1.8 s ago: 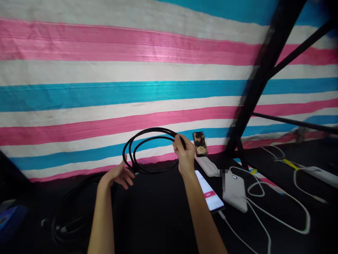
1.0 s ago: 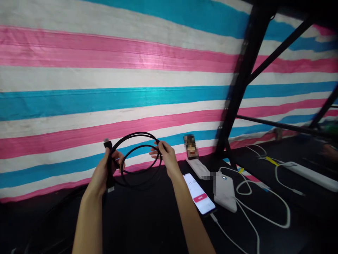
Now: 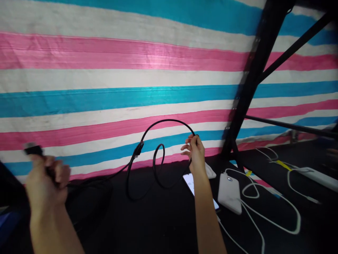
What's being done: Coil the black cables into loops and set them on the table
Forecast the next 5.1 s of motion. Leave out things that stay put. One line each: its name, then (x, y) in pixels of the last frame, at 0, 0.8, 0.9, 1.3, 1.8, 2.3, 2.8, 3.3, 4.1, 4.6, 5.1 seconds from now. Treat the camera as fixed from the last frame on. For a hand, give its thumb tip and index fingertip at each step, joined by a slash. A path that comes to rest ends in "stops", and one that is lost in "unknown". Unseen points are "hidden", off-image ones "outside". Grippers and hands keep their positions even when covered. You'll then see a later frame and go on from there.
black HDMI cable: (153, 159) (141, 152) (139, 152) (138, 153) (133, 149) (145, 149) (150, 143) (149, 146) (142, 146) (132, 151) (127, 154)
left hand: (36, 151)/(50, 167) (127, 147)/(115, 155) (125, 145)/(114, 154) (115, 145)/(109, 152) (122, 143)/(112, 152) (129, 145)/(128, 143) (134, 143)/(140, 139) (121, 142)/(126, 149) (115, 142)/(131, 146) (130, 146)/(133, 145) (98, 143)/(108, 145)
right hand: (193, 134)/(188, 138) (156, 147)/(155, 140) (150, 150)/(151, 141) (160, 142)/(155, 147) (145, 150)/(151, 137) (152, 147)/(144, 143) (167, 146)/(153, 146) (178, 133)/(165, 134) (144, 156)/(136, 154) (131, 163)/(128, 159) (155, 142)/(147, 142)

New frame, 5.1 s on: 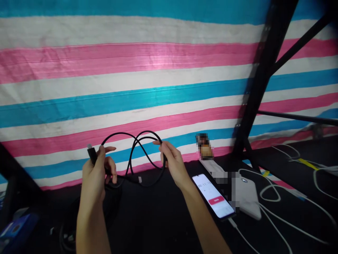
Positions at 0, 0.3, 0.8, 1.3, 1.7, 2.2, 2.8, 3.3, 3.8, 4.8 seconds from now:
black HDMI cable: (135, 157) (139, 155) (142, 160) (142, 153) (139, 147) (142, 155) (149, 154) (171, 146) (165, 141) (155, 162)
left hand: (106, 146)/(116, 148) (106, 146)/(114, 153) (130, 146)/(136, 154) (116, 144)/(119, 153) (92, 145)/(100, 152) (130, 148)/(130, 153) (152, 155)/(148, 151) (145, 184)/(148, 175) (151, 154)/(146, 141) (144, 156)/(141, 158)
right hand: (162, 143)/(153, 143) (171, 140)/(170, 134) (152, 147)/(145, 150) (164, 142)/(159, 140) (171, 141)/(164, 137) (147, 165)/(146, 146) (141, 169)/(136, 157) (170, 141)/(160, 136) (195, 139)/(179, 147) (163, 147)/(164, 153)

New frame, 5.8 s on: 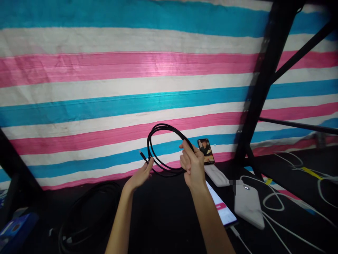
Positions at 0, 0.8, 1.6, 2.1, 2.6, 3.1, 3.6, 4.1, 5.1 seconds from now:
black HDMI cable: (169, 148) (153, 160) (159, 178) (157, 188) (154, 191) stops
black HDMI cable: (89, 217) (89, 217) (89, 217) (89, 217) (89, 217) (93, 209) (91, 200) (127, 175) hidden
left hand: (154, 160)/(153, 160) (144, 153)/(140, 151) (153, 166)/(151, 175) (172, 198)/(169, 190) unknown
right hand: (182, 141)/(181, 147) (164, 151)/(164, 147) (159, 165)/(153, 157) (176, 177)/(176, 170) (171, 178)/(171, 173) (162, 182)/(163, 176) (161, 199)/(159, 179) (135, 200)/(135, 170) (184, 142)/(177, 150)

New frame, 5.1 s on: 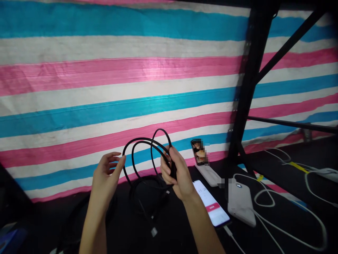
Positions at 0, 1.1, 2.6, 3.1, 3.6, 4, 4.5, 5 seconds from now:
black HDMI cable: (148, 162) (146, 167) (142, 176) (133, 169) (133, 171) (144, 171) stops
left hand: (126, 158)/(120, 155) (139, 163)/(132, 150) unknown
right hand: (169, 148)/(163, 155) (150, 158)/(142, 167) (169, 149)/(159, 152) (190, 140)/(183, 142) (158, 154)/(145, 154) (147, 164)/(146, 157) (157, 162)/(152, 147) (150, 160)/(155, 166)

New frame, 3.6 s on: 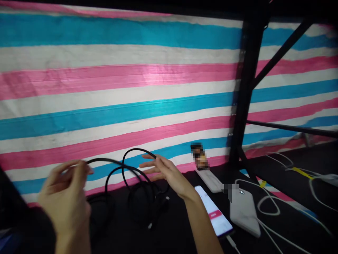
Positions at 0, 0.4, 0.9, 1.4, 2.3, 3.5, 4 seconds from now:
black HDMI cable: (129, 173) (134, 183) (139, 189) (124, 184) (140, 146) (128, 190) (133, 201)
left hand: (86, 159)/(79, 161) (131, 164)/(112, 145) (124, 160)/(122, 171) (127, 163)/(126, 174) (126, 156)/(126, 163) (130, 168)/(129, 176) (131, 194)/(129, 198)
right hand: (156, 156)/(143, 157) (145, 166)/(144, 159) (154, 164)/(150, 149) (147, 163)/(153, 169) (168, 146)/(163, 160) (152, 177)/(152, 176) (155, 187)/(156, 187)

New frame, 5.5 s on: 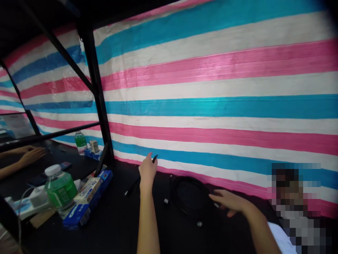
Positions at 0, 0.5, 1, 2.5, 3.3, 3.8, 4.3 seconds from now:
black HDMI cable: (143, 173) (182, 170) (206, 161) (231, 175) (196, 175) (199, 171) (192, 166)
left hand: (156, 160)/(152, 154) (186, 152)/(181, 143) (193, 152)/(191, 145) (205, 163)/(207, 162) unknown
right hand: (208, 194)/(210, 191) (196, 214)/(185, 181) (233, 167)/(216, 161) (249, 176)/(249, 181) (239, 166)/(217, 176) (254, 162)/(229, 163) (272, 161)/(244, 160)

